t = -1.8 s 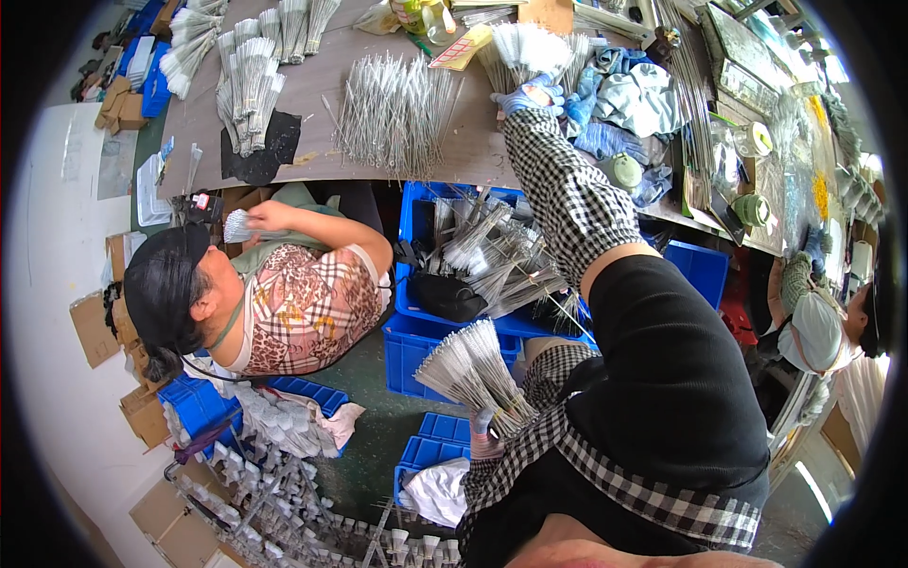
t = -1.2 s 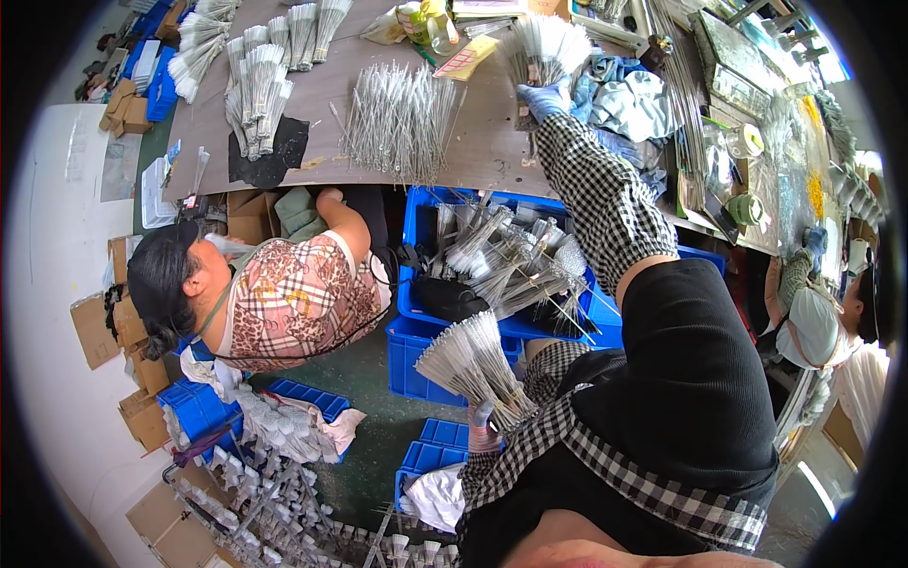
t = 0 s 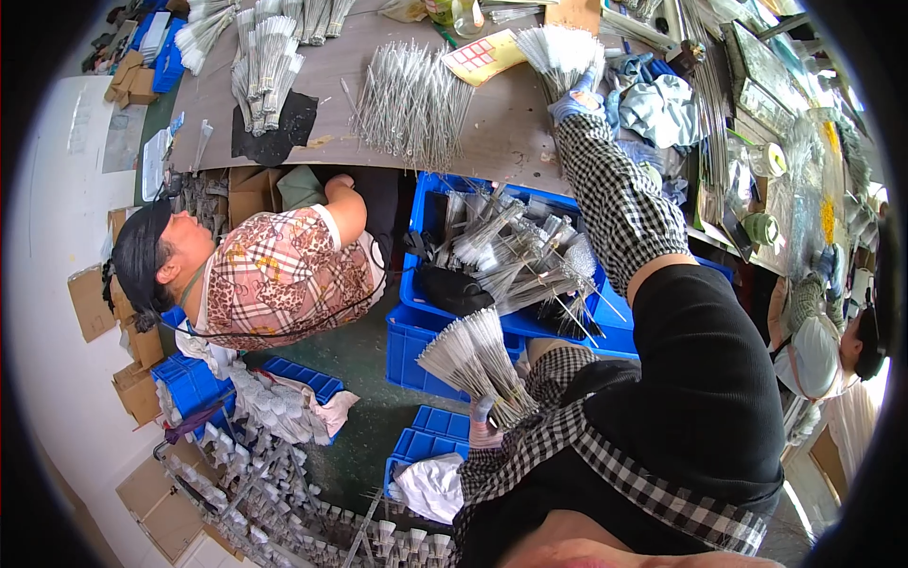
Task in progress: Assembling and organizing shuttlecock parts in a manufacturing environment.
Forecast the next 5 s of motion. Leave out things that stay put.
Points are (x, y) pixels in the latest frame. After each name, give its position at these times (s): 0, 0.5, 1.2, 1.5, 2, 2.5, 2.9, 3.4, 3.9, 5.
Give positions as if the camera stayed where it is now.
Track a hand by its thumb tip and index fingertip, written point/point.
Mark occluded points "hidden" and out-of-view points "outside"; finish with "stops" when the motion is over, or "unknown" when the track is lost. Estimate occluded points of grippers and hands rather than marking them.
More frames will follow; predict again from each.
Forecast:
bundle of wire brushes with white bristles: (478, 366) (475, 374) (438, 372) (433, 374) (414, 493) (399, 521) (366, 516) (291, 458) (208, 403) (194, 358)
large bundle of wire brushes with white bristles: (562, 62) (565, 55) outside (524, 182) (439, 442) (369, 504) (339, 488) (274, 395) (205, 344) (178, 328)
left hand: (495, 398)/(498, 370) (491, 405)/(492, 377) (450, 409)/(469, 366) (442, 419)/(463, 365) (442, 515)/(435, 477) (427, 532)/(407, 513) (400, 519)/(375, 506) (302, 444)/(287, 440) (220, 410)/(208, 400) (189, 361)/(195, 349)
right hand: (556, 107)/(604, 68) (553, 101)/(598, 64) (559, 26)/(542, 21) (544, 256)/(489, 215) (472, 475)/(439, 435) (409, 524)/(383, 498) (386, 518)/(368, 498) (282, 403)/(270, 382) (233, 382)/(225, 364) (178, 334)/(186, 332)

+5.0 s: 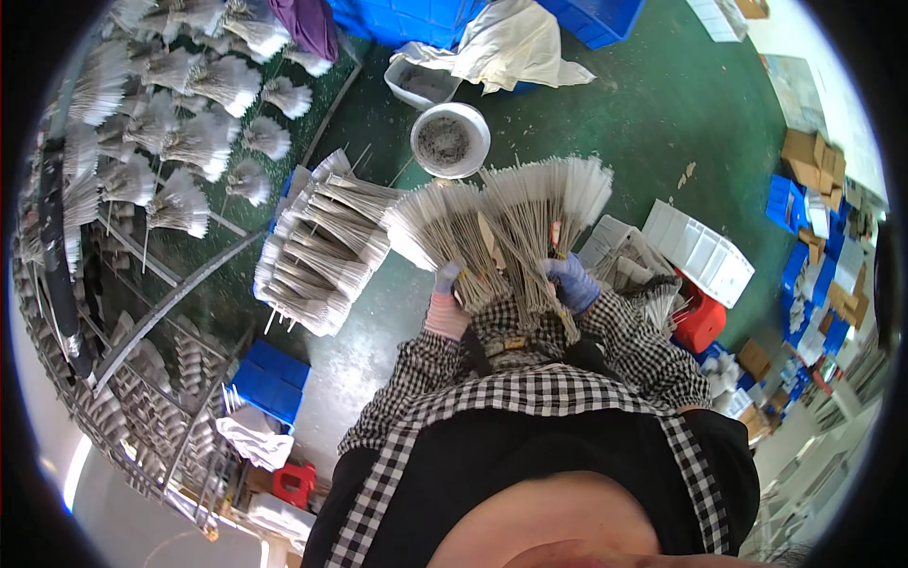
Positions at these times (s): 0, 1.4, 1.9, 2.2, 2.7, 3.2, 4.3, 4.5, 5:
bundle of wire brushes with white bristles: (451, 239) (440, 242) (415, 192) (392, 159) (385, 160) (412, 193) (440, 232) (454, 190) (452, 207)
large bundle of wire brushes with white bristles: (546, 227) (458, 174) (464, 165) (468, 161) (469, 159) (451, 161) (458, 171) (478, 124) (465, 148)
left hand: (451, 262)/(468, 242) (455, 248)/(458, 241) (437, 198)/(425, 193) (411, 161)/(394, 164) (407, 155)/(387, 162) (432, 197)/(417, 198) (456, 235)/(450, 233) (464, 209)/(459, 204) (471, 218)/(462, 207)
right hand: (536, 261)/(523, 247) (462, 194)/(477, 161) (471, 191)/(478, 156) (484, 186)/(480, 149) (482, 179)/(480, 156) (448, 160)/(449, 141) (452, 170)/(448, 168) (471, 138)/(470, 133) (469, 207)/(464, 200)

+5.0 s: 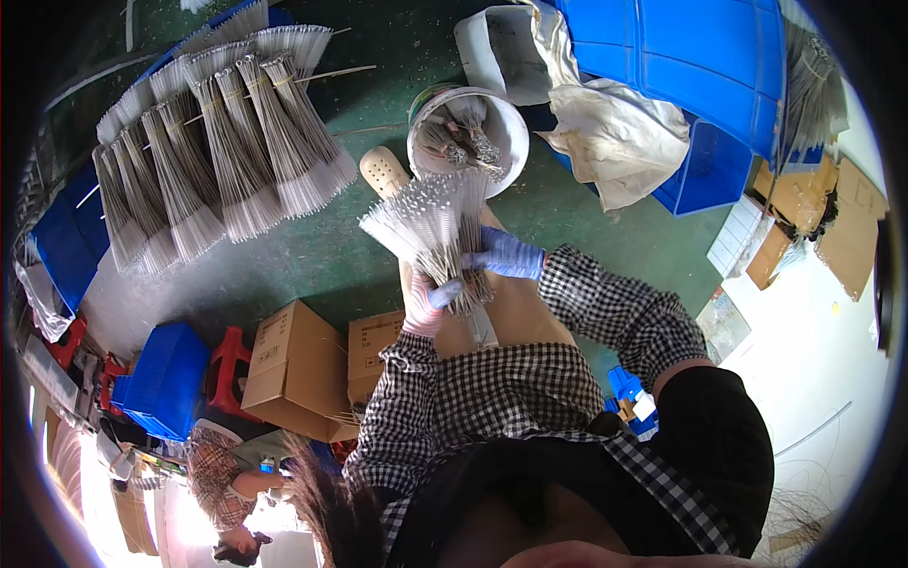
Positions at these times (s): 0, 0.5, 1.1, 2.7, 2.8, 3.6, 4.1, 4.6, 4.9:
bundle of wire brushes with white bristles: (433, 234) (478, 220) (478, 128) (445, 132) (443, 131) (444, 121) (442, 133) (436, 142) (439, 127)
small bundle of wire brushes: hidden (533, 215) (567, 230) (530, 184) (528, 182) (498, 158) (490, 149) (478, 132) (480, 123)
left hand: (457, 282)/(441, 240) (518, 261)/(504, 230) (450, 154)/(440, 123) (464, 151)/(443, 136) (460, 148)/(442, 134) (448, 136)/(441, 119) (465, 152)/(466, 134) (464, 170)/(465, 151) (470, 142)/(458, 132)
right hand: (461, 261)/(449, 231) (518, 254)/(514, 210) (560, 259)/(552, 246) (527, 210)/(522, 192) (525, 208)/(520, 189) (500, 186)/(513, 147) (488, 169)/(506, 146) (479, 129)/(496, 142) (458, 127)/(481, 126)

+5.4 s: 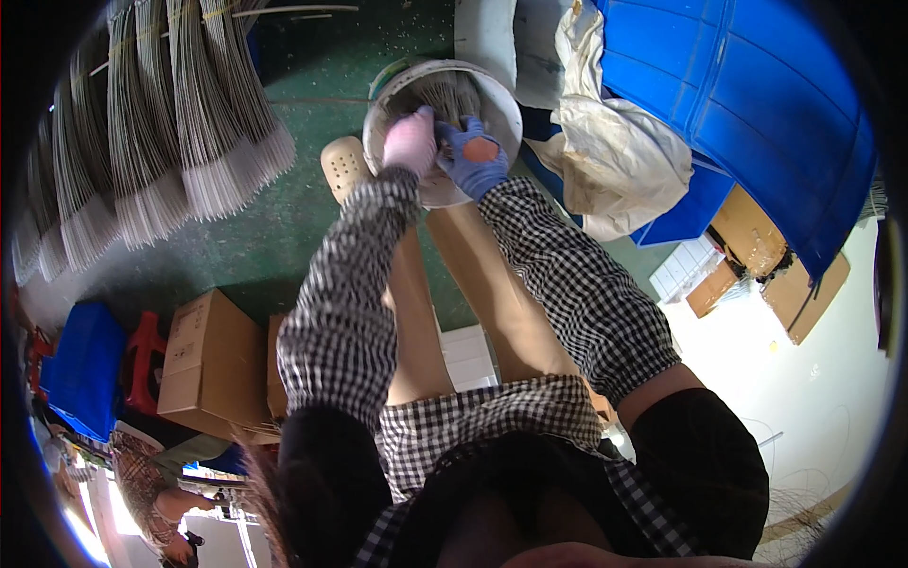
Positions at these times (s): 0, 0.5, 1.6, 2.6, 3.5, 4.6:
small bundle of wire brushes: (454, 111) (419, 123) hidden hidden hidden hidden
round white bucket: (443, 133) (434, 134) (431, 138) (403, 150) (420, 126) (420, 126)
white rectangular plastic tub: (509, 47) (509, 47) (509, 47) (509, 47) (529, 8) (394, 263)
left hand: (426, 135)/(427, 116) (377, 149)/(358, 132) (356, 146)/(350, 138) (339, 163)/(319, 143) (375, 253)/(372, 231) (320, 347)/(317, 324)
right hand: (437, 155)/(434, 120) (429, 112)/(432, 95) (418, 114)/(427, 100) (439, 142)/(435, 113) (519, 102)/(514, 98) (434, 311)/(420, 277)

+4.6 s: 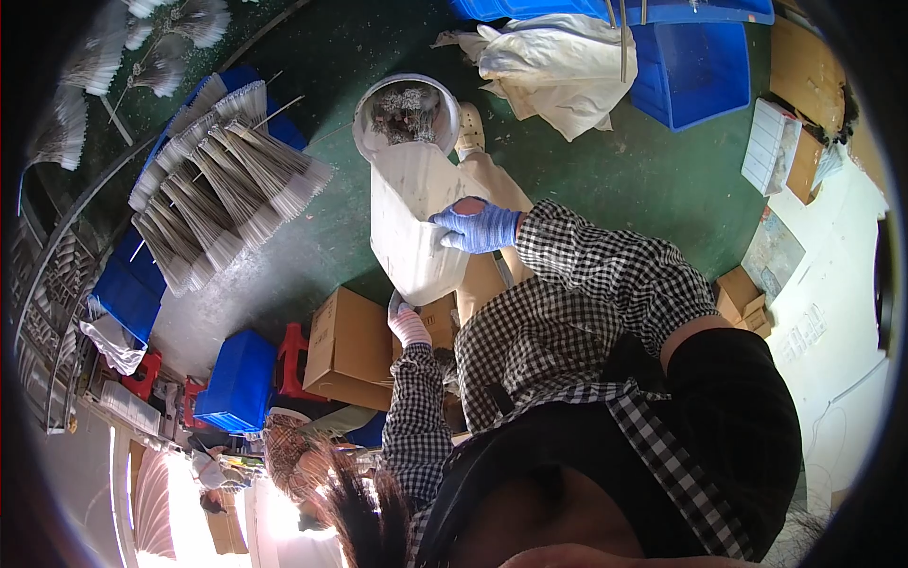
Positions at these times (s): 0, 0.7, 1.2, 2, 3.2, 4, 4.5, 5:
white rectangular plastic tub: (418, 220) (424, 213) (424, 213) (423, 211) (310, 377) (246, 450) (195, 448) (194, 436)
left hand: (403, 301)/(399, 285) (402, 293)/(397, 277) (402, 291)/(396, 274) (404, 284)/(402, 271) (360, 393)/(345, 380) (277, 468)/(267, 458) (215, 467)/(213, 456) (193, 452)/(195, 444)
right hand: (444, 242)/(429, 222) (449, 226)/(432, 203) (450, 219)/(431, 193) (448, 229)/(427, 206) (376, 405)/(372, 404) (223, 489)/(219, 489) (145, 438)/(142, 436) (104, 393)/(104, 391)

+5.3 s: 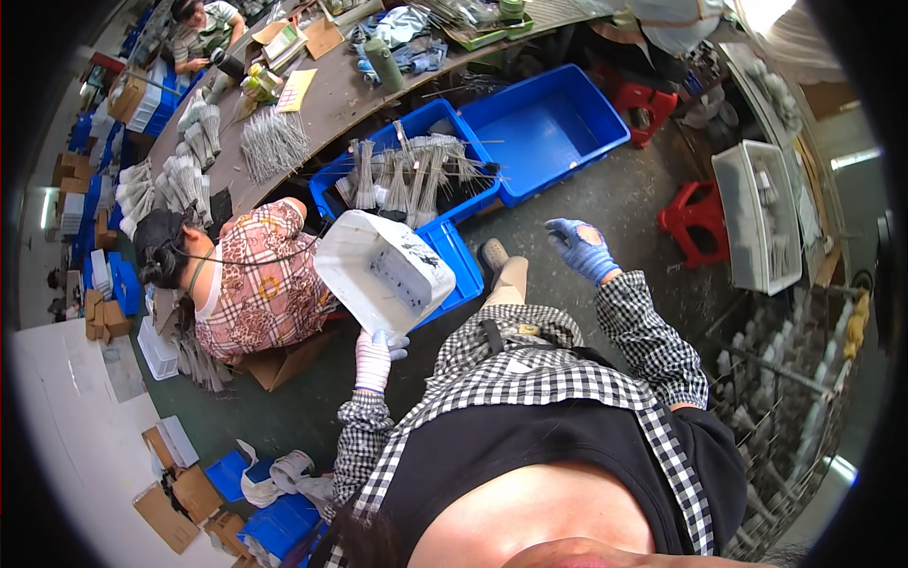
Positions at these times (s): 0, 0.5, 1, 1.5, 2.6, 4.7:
white rectangular plastic tub: (383, 273) (514, 145) (528, 140) stops
left hand: (385, 324)/(387, 311) (510, 195)/(491, 191) (499, 234)/(491, 229) (390, 121)/(385, 120) (343, 86)/(326, 86) (332, 86)/(316, 83)
right hand: (557, 235)/(555, 222) (565, 170)/(564, 155) (558, 154)/(559, 149) (560, 145)/(560, 144) outside (440, 2)/(432, 1)

